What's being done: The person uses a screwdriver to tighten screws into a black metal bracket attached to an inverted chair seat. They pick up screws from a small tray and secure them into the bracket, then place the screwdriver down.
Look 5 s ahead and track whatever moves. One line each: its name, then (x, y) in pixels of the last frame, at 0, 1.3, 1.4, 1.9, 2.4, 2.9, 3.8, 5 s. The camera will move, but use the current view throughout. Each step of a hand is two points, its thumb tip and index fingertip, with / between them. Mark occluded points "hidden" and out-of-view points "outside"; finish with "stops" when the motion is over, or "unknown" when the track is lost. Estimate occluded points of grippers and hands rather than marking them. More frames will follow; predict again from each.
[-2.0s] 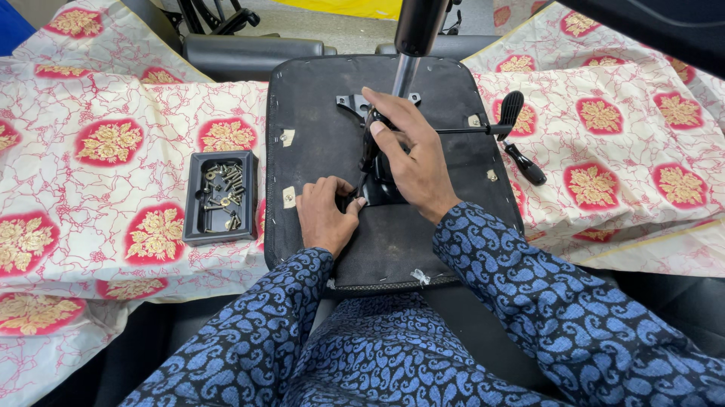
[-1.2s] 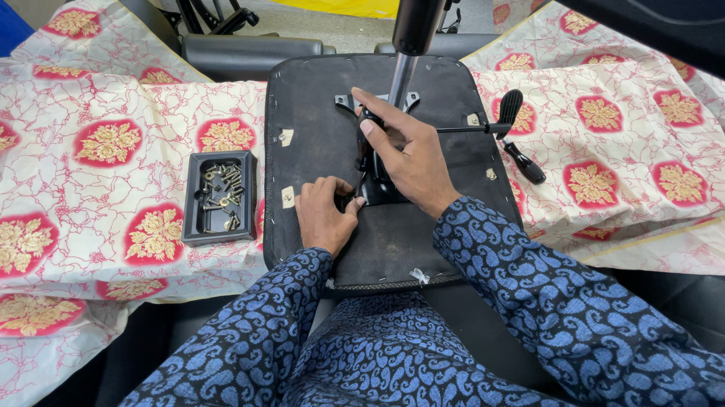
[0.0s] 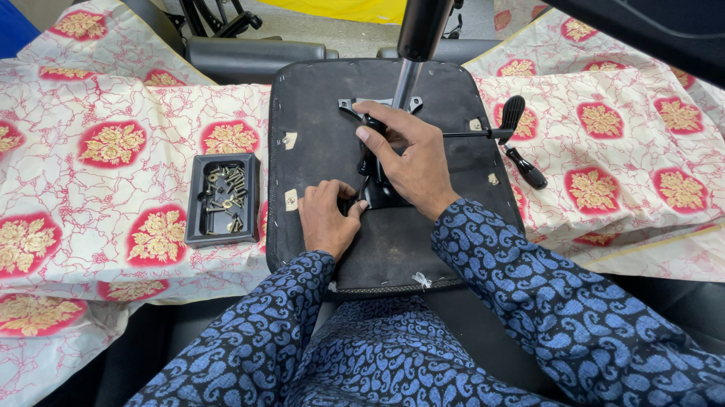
black-handled screwdriver: (369, 158) (408, 154) (437, 147) (547, 149) (517, 176) (522, 178) hidden (527, 171)
left hand: (364, 206)/(351, 197) (365, 200)/(352, 199) (364, 197)/(352, 198) (362, 198)/(347, 200) (362, 201)/(347, 202) (363, 202)/(349, 202) (363, 201)/(349, 203) (236, 190)/(233, 176)
right hand: (361, 134)/(357, 105) (450, 107)/(452, 96) (498, 96)/(493, 89) (540, 176)/(551, 192) (514, 197)/(533, 201) (518, 206)/(531, 213) (518, 145)/(513, 157) (342, 211)/(340, 205)

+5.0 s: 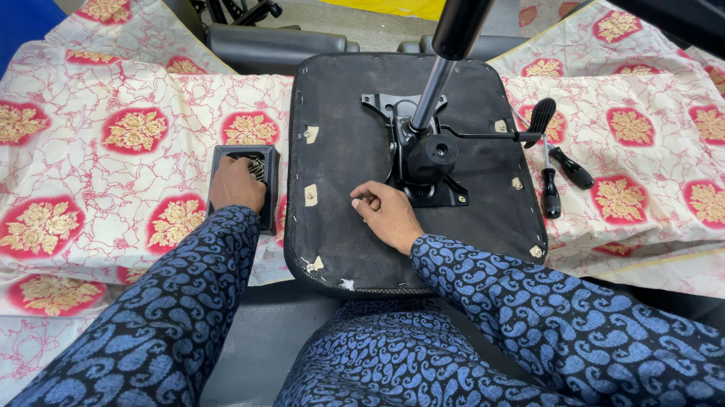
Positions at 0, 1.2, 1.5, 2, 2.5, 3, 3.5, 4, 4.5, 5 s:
brass-colored screw: hidden hidden hidden hidden (258, 118) (338, 97) (352, 84) (360, 79) (366, 82) (365, 84)
left hand: (251, 177)/(249, 163) (249, 179)/(243, 169) (242, 186)/(245, 167) (248, 182)/(251, 171) (266, 120)/(265, 110) (342, 95)/(337, 89) (355, 87)/(351, 80) (362, 83)/(360, 79) (365, 85)/(368, 77) (359, 87)/(368, 79)
right hand: (357, 204)/(355, 198) (358, 203)/(357, 201) (359, 202)/(357, 201) (358, 201)/(356, 200) (359, 188)/(356, 184) (426, 110)/(426, 103) (419, 111)/(418, 109) (419, 112)/(420, 114) stops

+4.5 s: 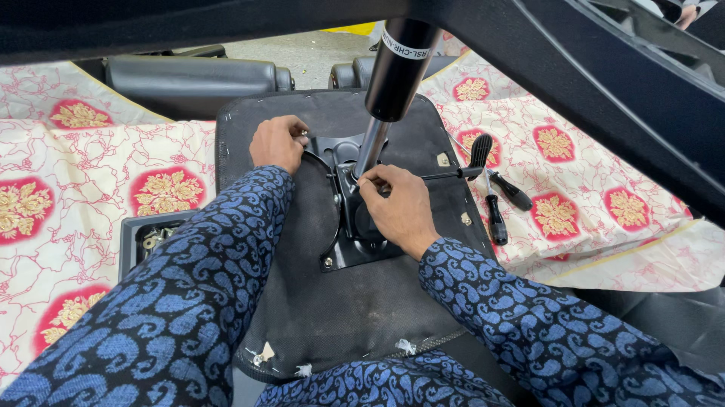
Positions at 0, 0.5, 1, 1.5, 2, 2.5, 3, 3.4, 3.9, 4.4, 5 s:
black-handled screwdriver: (492, 200) (492, 200) (492, 200) (491, 198) (490, 196) (501, 191) (469, 172) (444, 163) (436, 198) (331, 116) (312, 93)
right hand: (363, 182)/(365, 183) (364, 182)/(367, 184) (362, 179)/(368, 184) (480, 178)/(487, 175) (482, 211)/(494, 196) (515, 195)/(513, 198) (469, 184)/(481, 177) (459, 193)/(463, 174) (456, 217)/(456, 198) (332, 118)/(341, 85) (310, 75)/(313, 40)

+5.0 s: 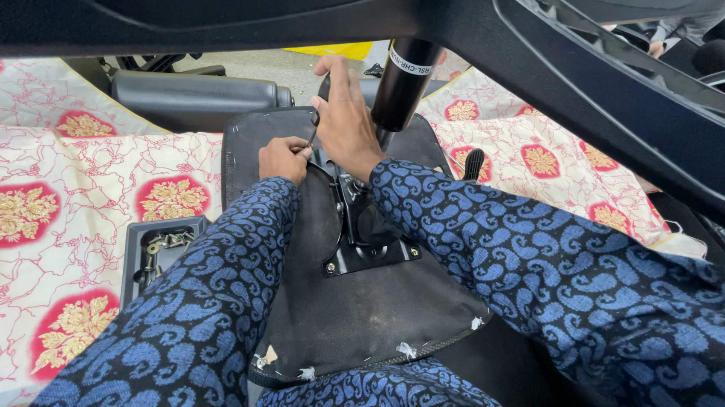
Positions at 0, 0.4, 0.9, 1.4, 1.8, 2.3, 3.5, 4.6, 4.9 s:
black-handled screwdriver: (318, 113) (319, 108) (320, 103) stops
left hand: (308, 150)/(308, 142) (306, 147)/(306, 141) (308, 150)/(310, 146) (307, 149)/(309, 146) (307, 151)/(308, 145) (306, 152)/(305, 146) (304, 152)/(307, 148) (307, 157)/(307, 144) (308, 166)/(307, 143)
right hand: (317, 97)/(322, 66) (319, 94)/(325, 62) (316, 84)/(329, 41) (315, 79)/(327, 40) (313, 79)/(333, 29) (302, 73)/(319, 41) (302, 62)/(316, 56) (306, 66)/(317, 50) (312, 59)/(319, 43)

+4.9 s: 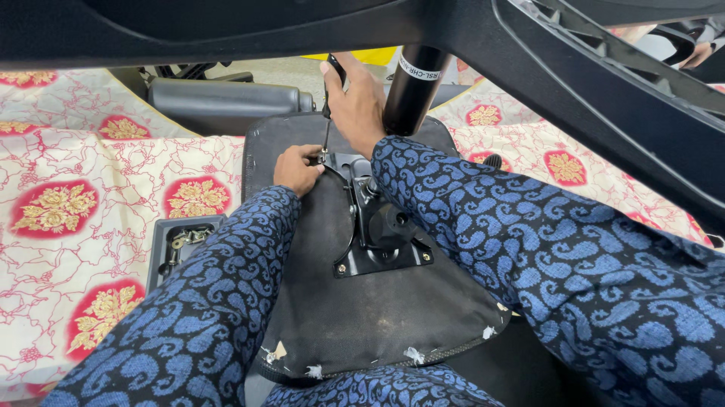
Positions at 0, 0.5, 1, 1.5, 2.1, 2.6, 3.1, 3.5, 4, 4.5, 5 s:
left hand: (321, 169)/(320, 146) (323, 172)/(319, 146) (320, 177)/(305, 140) (331, 183)/(320, 148) (344, 169)/(318, 152) (337, 170)/(316, 152) (330, 158)/(323, 151) (325, 155)/(326, 153) (326, 154)/(326, 151) (324, 156)/(323, 152) (327, 158)/(318, 155)
right hand: (325, 65)/(331, 50) (326, 62)/(329, 44) (330, 68)/(332, 52) (330, 67)/(334, 62) (325, 69)/(328, 59) (320, 62)/(325, 55) (323, 61)/(332, 47) (316, 70)/(327, 53) (317, 68)/(327, 54) (318, 72)/(327, 58) (315, 78)/(326, 67)

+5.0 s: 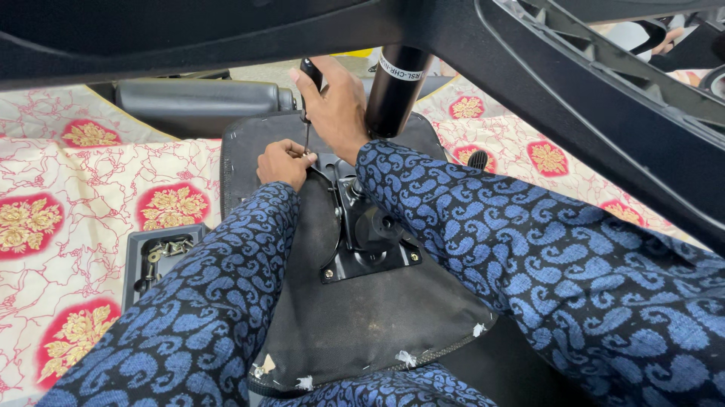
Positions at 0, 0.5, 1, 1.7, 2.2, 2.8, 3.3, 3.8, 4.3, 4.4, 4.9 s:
black-handled screwdriver: (307, 104) (307, 104) (307, 105) (306, 105) (302, 104) (303, 103) (301, 119) (387, 169) (521, 208) (522, 215) (485, 213)
left hand: (313, 158)/(304, 155) (310, 156)/(306, 152) (309, 156)/(303, 151) (307, 156)/(301, 147) (305, 157)/(300, 151) (308, 157)/(299, 147) (302, 154)/(298, 145) (294, 166)/(286, 150) (303, 178)/(292, 160) (305, 179)/(293, 162) (308, 182)/(292, 160)
right hand: (294, 75)/(306, 63) (299, 77)/(308, 63) (298, 70)/(303, 53) (288, 67)/(298, 48) (288, 73)/(294, 61) (294, 72)/(299, 62) (289, 111)/(286, 85) (415, 161)/(425, 144) (529, 227)/(543, 243) (520, 229)/(534, 249) (514, 227)/(514, 229)

